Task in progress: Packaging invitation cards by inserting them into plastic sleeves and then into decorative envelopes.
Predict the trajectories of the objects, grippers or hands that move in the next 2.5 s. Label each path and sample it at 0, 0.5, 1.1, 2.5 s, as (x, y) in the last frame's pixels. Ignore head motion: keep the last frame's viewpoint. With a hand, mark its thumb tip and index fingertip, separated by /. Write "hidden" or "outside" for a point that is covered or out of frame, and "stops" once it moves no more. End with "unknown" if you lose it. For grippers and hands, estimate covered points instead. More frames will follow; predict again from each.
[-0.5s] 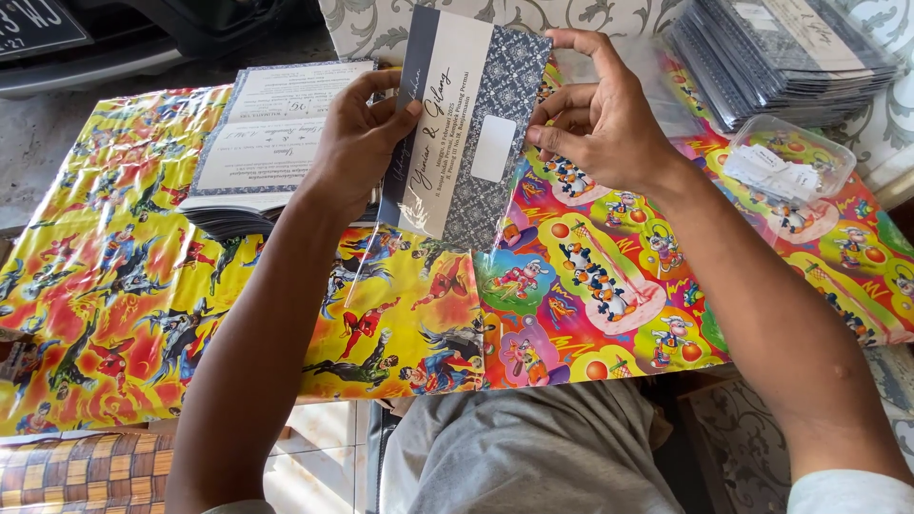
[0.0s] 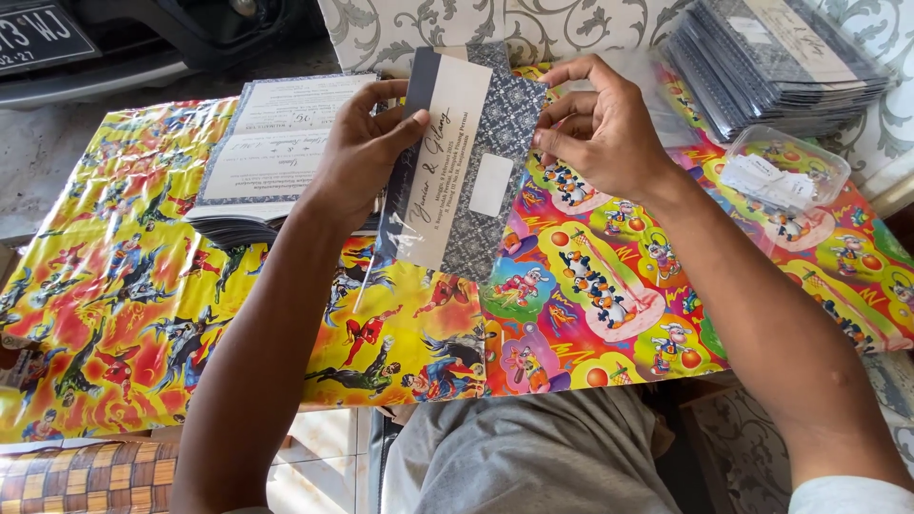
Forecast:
navy and cream patterned invitation card: (460, 164) (481, 163) (437, 205) (432, 227)
clear plastic sleeve: (448, 203) (476, 186) (436, 208) (432, 229)
left hand: (429, 119)/(420, 96) (435, 148)/(425, 112) (417, 125)/(409, 95) (423, 137)/(408, 123)
right hand: (535, 139)/(545, 89) (552, 121)/(559, 76) (535, 131)/(526, 133) (716, 137)/(736, 125)

